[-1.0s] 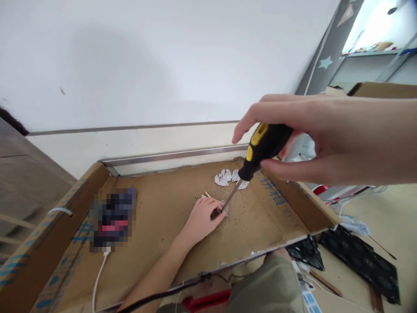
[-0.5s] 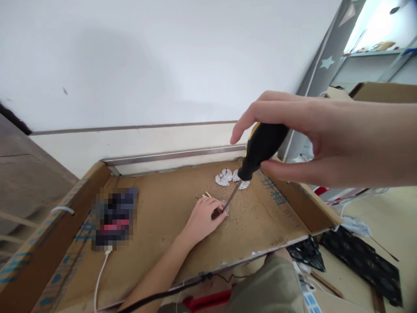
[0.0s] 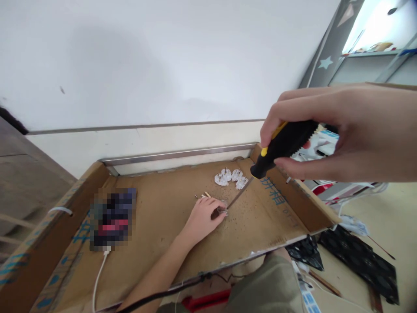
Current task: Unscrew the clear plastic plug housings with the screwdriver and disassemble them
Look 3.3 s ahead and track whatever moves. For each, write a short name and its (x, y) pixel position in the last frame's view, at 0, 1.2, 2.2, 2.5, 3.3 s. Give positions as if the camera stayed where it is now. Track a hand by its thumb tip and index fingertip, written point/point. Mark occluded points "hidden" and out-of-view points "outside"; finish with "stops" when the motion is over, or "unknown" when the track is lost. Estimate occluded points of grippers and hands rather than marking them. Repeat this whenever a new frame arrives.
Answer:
black and yellow screwdriver: (266, 160) (256, 164) (253, 165) (255, 163) (263, 176)
left hand: (224, 214)/(225, 211) (226, 212)/(227, 212) (224, 213)/(224, 213) (224, 212)/(225, 213) (195, 194)/(195, 195)
right hand: (279, 162)/(264, 148) (265, 165)/(256, 155) (258, 168)/(251, 155) (263, 166)/(253, 153) (280, 184)/(282, 171)

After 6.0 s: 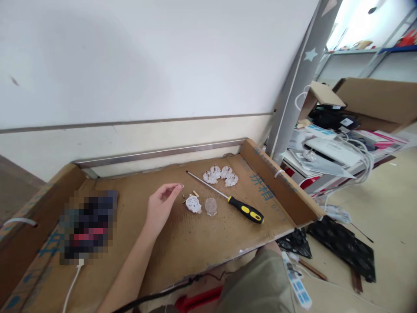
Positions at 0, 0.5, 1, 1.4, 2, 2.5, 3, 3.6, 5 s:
small metal screw piece: (182, 186) (184, 187) (189, 189) (194, 193) (201, 200) (204, 199) (204, 198) stops
left hand: (182, 187)/(181, 188) (184, 189)/(182, 189) (186, 191)/(186, 192) (200, 202)/(202, 202) (199, 200)/(201, 203) (201, 204)/(204, 201) (201, 203)/(205, 199) (200, 203)/(204, 195) (112, 210)/(95, 195)

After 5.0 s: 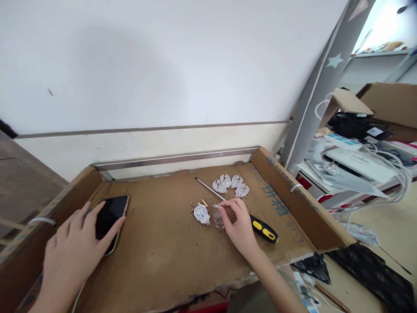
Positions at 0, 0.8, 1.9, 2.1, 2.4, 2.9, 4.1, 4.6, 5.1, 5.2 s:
black and yellow screwdriver: (254, 223) (254, 223) (254, 223) (254, 223) (250, 211) (265, 201) (251, 198) hidden (241, 194) (235, 187)
small metal screw piece: (216, 206) (220, 219) hidden hidden hidden hidden hidden hidden hidden hidden
left hand: (123, 216)/(109, 198) (218, 228)/(220, 219) (217, 225)/(220, 224) stops
right hand: (222, 210)/(221, 207) (226, 222)/(224, 219) (223, 223)/(225, 221) (239, 229)/(236, 215) (274, 222)/(272, 206) (337, 108)/(329, 139) (292, 119)/(299, 146) (279, 125)/(288, 150) (270, 117)/(269, 140) (267, 117)/(254, 140)

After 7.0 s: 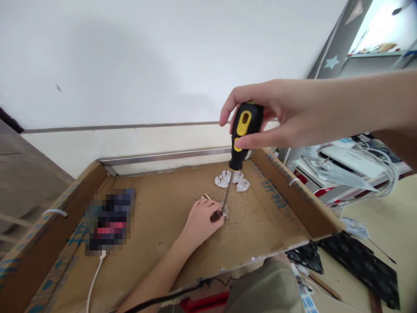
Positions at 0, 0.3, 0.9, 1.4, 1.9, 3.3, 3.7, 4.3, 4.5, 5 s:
black and yellow screwdriver: (238, 156) (237, 159) (244, 160) (238, 161) (243, 170) (265, 179) (268, 180) (270, 178) (268, 180) (257, 167)
right hand: (235, 114)/(249, 111) (241, 147)/(240, 128) (251, 134)/(254, 126) (251, 149)/(242, 132) (237, 156)/(242, 142) (266, 127)/(275, 154) (276, 122)/(284, 160) (276, 122)/(288, 159) (272, 125)/(284, 156) (271, 127)/(263, 103)

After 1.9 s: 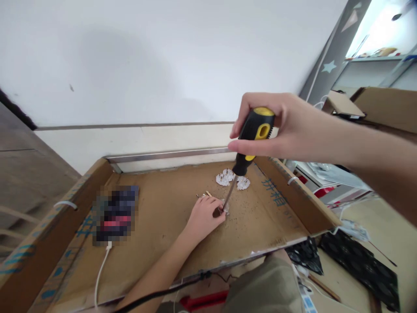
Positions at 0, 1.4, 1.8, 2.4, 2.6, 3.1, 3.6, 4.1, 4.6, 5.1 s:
black and yellow screwdriver: (242, 162) (262, 170) (264, 171) (267, 169) (265, 171) (255, 159) (266, 160) (260, 161) (254, 160) hidden
right hand: (237, 149)/(242, 137) (263, 123)/(271, 149) (271, 119)/(279, 154) (271, 119)/(283, 152) (268, 122)/(280, 150) (267, 123)/(261, 103) (263, 140)/(268, 126) (260, 145)/(276, 130) (259, 153)/(261, 133) unknown

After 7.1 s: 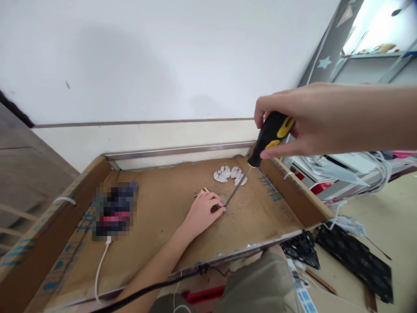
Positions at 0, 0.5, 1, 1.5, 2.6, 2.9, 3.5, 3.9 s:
black and yellow screwdriver: (257, 156) (271, 140) (246, 201) stops
clear round plastic plug housing: (222, 203) (221, 204) (200, 177) (216, 180) (209, 187) (208, 188) hidden hidden
left hand: (224, 209)/(223, 210) (224, 209)/(225, 210) (200, 186)/(202, 183) (195, 193)/(200, 188) (196, 187)/(200, 183) (199, 188)/(202, 185) (204, 190)/(205, 187) (204, 190)/(204, 188)
right hand: (263, 156)/(268, 128) (295, 147)/(286, 116) (249, 210)/(251, 205) (215, 179)/(214, 176) (209, 189)/(206, 185) (211, 188)/(207, 187) (208, 192)/(205, 189) (208, 191)/(207, 189)

